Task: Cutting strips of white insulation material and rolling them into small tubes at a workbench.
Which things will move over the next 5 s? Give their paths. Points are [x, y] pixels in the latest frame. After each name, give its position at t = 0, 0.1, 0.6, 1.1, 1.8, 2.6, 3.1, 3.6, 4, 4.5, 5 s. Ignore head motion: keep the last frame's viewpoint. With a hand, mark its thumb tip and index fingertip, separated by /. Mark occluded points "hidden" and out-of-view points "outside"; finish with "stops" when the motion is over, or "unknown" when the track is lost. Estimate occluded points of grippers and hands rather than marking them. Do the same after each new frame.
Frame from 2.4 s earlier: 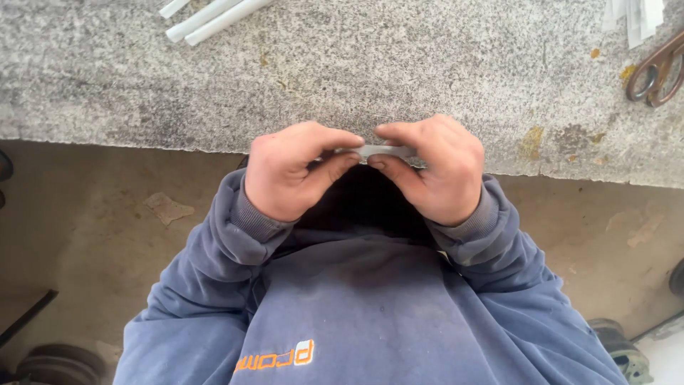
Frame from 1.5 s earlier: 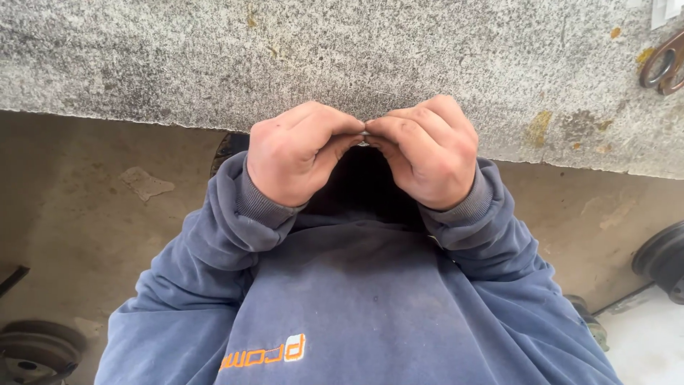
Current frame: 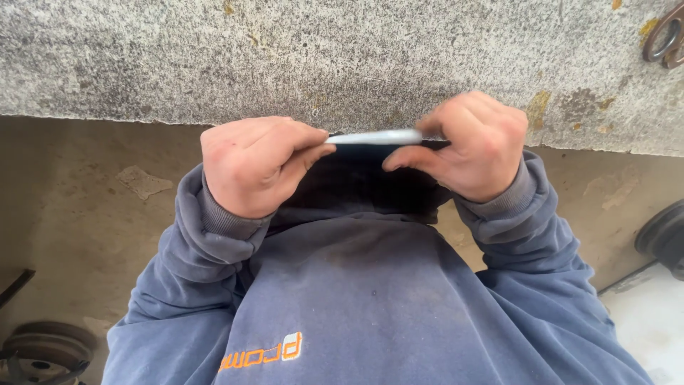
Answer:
white insulation strip: [358, 138] [358, 125] [355, 129] [383, 127] [397, 131] outside outside stops
white insulation strip: hidden hidden hidden hidden outside outside [421, 42] [357, 86] [333, 93] [344, 105] [355, 114]
left hand: [331, 145]/[317, 136] [328, 141]/[316, 130] [326, 141]/[321, 122] [357, 132]/[375, 114] [387, 127]/[403, 115] outside [366, 96]/outside [338, 88]/[348, 60] [334, 94]/[337, 65] [342, 105]/[339, 85] [348, 115]/[348, 100]
right hand: [389, 156]/[431, 132] [378, 151]/[421, 106] [382, 132]/[387, 110] [420, 131]/[426, 114] [425, 152]/[442, 128] outside [498, 47]/[507, 24] [393, 92]/[402, 58] [352, 99]/[354, 70] [365, 100]/[366, 82] [376, 108]/[373, 95]

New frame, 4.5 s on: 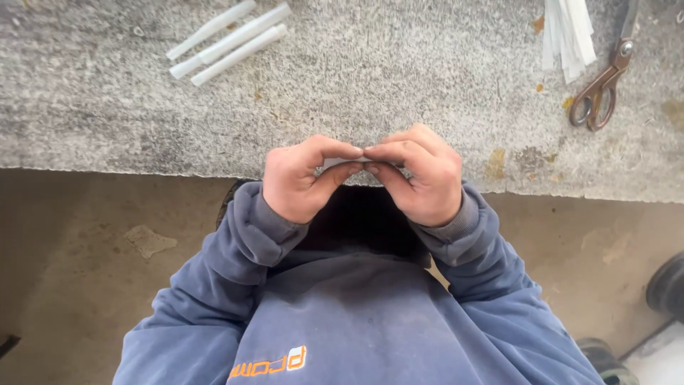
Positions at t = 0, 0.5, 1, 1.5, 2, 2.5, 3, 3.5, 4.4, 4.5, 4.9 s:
white insulation strip: [362, 160] [370, 165] [367, 164] [351, 165] [352, 166] [391, 144] [356, 155] [360, 160] [353, 158] [354, 161] [361, 163]
left hand: [356, 164]/[355, 150] [361, 170]/[362, 159] [343, 174]/[349, 165] [318, 171]/[321, 165] [310, 177]/[310, 169] [360, 169]/[348, 164] [349, 169]/[351, 141] [351, 170]/[355, 152] [351, 164]/[349, 158] [348, 166]/[348, 160] [337, 167]/[339, 161]
right hand: [373, 161]/[374, 148] [380, 166]/[380, 156] [380, 175]/[380, 167] [381, 174]/[385, 169] [386, 177]/[413, 171] [401, 143]/[397, 132] [368, 166]/[367, 151] [366, 167]/[370, 155] [364, 159]/[364, 154] [366, 162]/[368, 157] [376, 170]/[381, 163]

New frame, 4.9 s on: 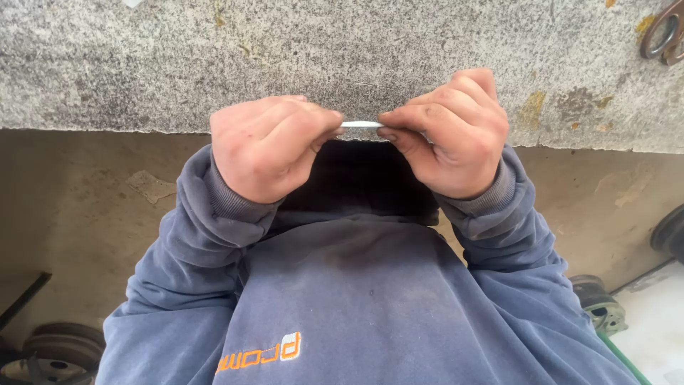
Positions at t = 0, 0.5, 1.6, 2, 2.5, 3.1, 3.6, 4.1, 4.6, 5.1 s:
white insulation strip: [361, 124] [361, 150] [349, 152] [327, 119] [296, 102] outside outside hidden hidden hidden
white insulation strip: hidden hidden hidden hidden hidden hidden hidden hidden outside [391, 117]
left hand: [331, 122]/[333, 116] [343, 156]/[349, 147] [303, 161]/[306, 148] [286, 140]/[293, 114] [267, 126]/[273, 95] [184, 7]/outside outside outside outside [362, 126]/[368, 64]
right hand: [385, 124]/[391, 116] [366, 151]/[371, 141] [380, 149]/[398, 139] [353, 117]/[356, 92] [327, 99]/[301, 80] outside outside outside outside [442, 102]/[442, 93]

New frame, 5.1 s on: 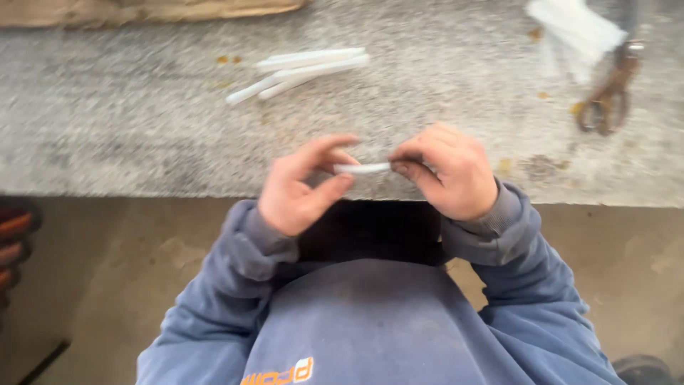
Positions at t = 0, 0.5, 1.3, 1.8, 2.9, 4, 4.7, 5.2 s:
white insulation strip: [369, 168] [354, 175] [350, 181] [352, 179] [345, 189] [343, 181] [339, 182] [342, 195]
left hand: [347, 175]/[347, 132] [346, 182]/[348, 167] [347, 184]/[345, 174] [346, 183]/[342, 171] [311, 187]/[309, 182] [332, 188]/[334, 171] [334, 185]/[331, 176] [313, 198]/[319, 189]
right hand: [405, 155]/[402, 148] [363, 181]/[363, 162] [358, 189]/[359, 171] [361, 179]/[360, 167] [372, 183]/[383, 175] [353, 186]/[347, 170] [346, 182]/[344, 171] [363, 197]/[363, 185]

